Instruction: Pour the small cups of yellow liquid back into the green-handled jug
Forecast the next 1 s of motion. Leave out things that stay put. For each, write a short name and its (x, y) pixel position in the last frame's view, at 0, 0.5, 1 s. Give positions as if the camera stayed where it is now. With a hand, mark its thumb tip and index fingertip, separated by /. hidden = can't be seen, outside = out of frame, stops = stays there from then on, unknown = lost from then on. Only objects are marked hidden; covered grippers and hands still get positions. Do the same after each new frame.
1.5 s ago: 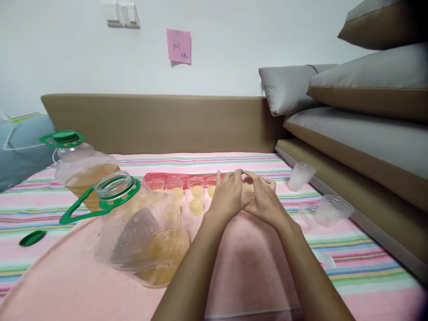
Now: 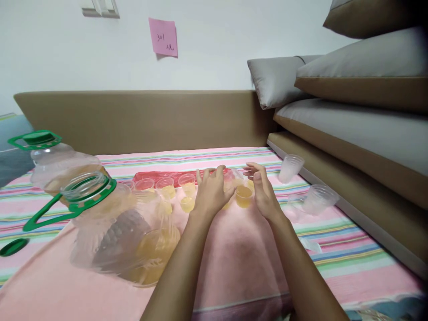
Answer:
right hand: (254, 174)/(241, 169) (255, 171)/(243, 169) (238, 183)/(245, 166)

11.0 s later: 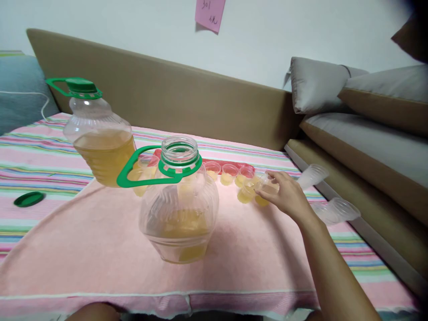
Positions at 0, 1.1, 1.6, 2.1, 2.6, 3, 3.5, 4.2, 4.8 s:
small clear plastic cup: (267, 187) (262, 185) (269, 181) (263, 179) (261, 178) (262, 177) (255, 175) (259, 174) (260, 176)
right hand: (257, 189)/(264, 174) (256, 186)/(255, 173) (259, 184)/(258, 167) (265, 188)/(259, 168) (259, 185)/(257, 170) (259, 185)/(263, 164) (282, 181)/(283, 170) (294, 173)/(282, 163) (271, 175)/(273, 169)

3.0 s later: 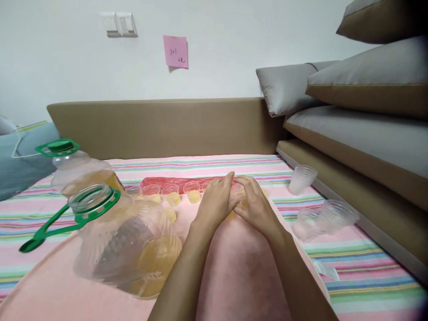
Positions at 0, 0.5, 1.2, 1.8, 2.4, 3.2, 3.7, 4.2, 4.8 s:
small clear plastic cup: (236, 193) (231, 192) (234, 191) (234, 192) (234, 191) (236, 190) (236, 190) (240, 192) (265, 182)
left hand: (235, 201)/(234, 174) (235, 195)/(227, 174) (237, 194)/(232, 179) (236, 196)/(233, 183) (238, 199)/(233, 180) (242, 197)/(238, 179) (241, 197)/(238, 178) (244, 196)/(246, 176) (268, 190)/(256, 185)
right hand: (235, 202)/(231, 181) (251, 196)/(255, 183) (260, 186)/(252, 176) (240, 191)/(246, 183) (253, 184)/(250, 180) (266, 185)/(250, 178) (270, 185)/(257, 176) (243, 194)/(256, 173) (277, 189)/(284, 193)

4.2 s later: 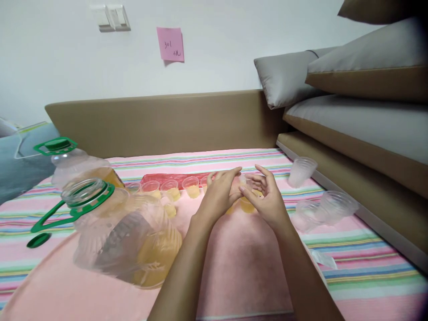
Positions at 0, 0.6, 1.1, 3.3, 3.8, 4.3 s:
open clear jug with green handle: (126, 237) (126, 237) (126, 237) (126, 237) (105, 257) (23, 284)
small clear plastic cup: (237, 185) (262, 175) (297, 195) hidden hidden hidden
left hand: (242, 190)/(243, 169) (265, 183)/(253, 178) (307, 202)/(284, 185) (169, 257)/(29, 255) (142, 265)/(32, 270) (89, 290)/outside
right hand: (240, 187)/(253, 166) (273, 181)/(281, 185) (325, 192)/(335, 179) (228, 210)/(230, 204) (168, 220)/(173, 202) (160, 216)/(172, 197)

